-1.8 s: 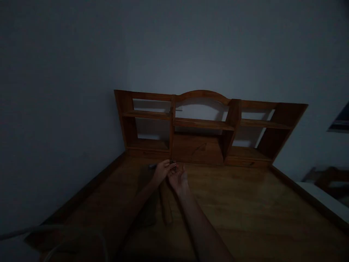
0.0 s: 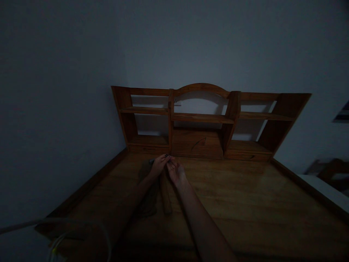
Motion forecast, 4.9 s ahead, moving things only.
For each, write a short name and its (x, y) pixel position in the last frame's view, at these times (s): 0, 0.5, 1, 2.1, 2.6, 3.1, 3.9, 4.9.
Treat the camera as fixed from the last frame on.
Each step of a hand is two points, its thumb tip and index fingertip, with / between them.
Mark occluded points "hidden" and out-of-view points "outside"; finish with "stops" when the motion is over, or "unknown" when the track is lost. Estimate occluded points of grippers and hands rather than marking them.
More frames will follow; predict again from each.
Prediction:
right hand: (177, 159)/(175, 159) (167, 165)/(171, 161) (166, 163)/(167, 164) (175, 160)/(173, 160) (177, 169)/(176, 167) (179, 166)/(176, 166) (171, 161)/(166, 158) (179, 159)/(176, 162)

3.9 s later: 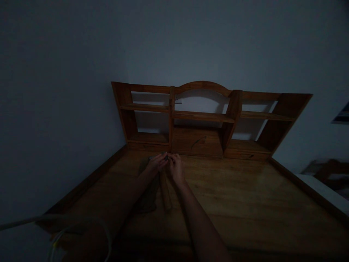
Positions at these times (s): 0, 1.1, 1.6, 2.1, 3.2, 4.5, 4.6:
bunch of small metal nails: (167, 157) (166, 157) (165, 157) (165, 158) (168, 158) (169, 164) (169, 164)
left hand: (166, 155)/(167, 155) (168, 157)/(168, 155) (166, 156)/(167, 155) (166, 155)/(167, 155) (170, 157)/(170, 156) (170, 163)/(172, 163) (170, 163)/(172, 163)
right hand: (171, 159)/(167, 155) (179, 156)/(176, 160) (174, 157)/(170, 160) unknown

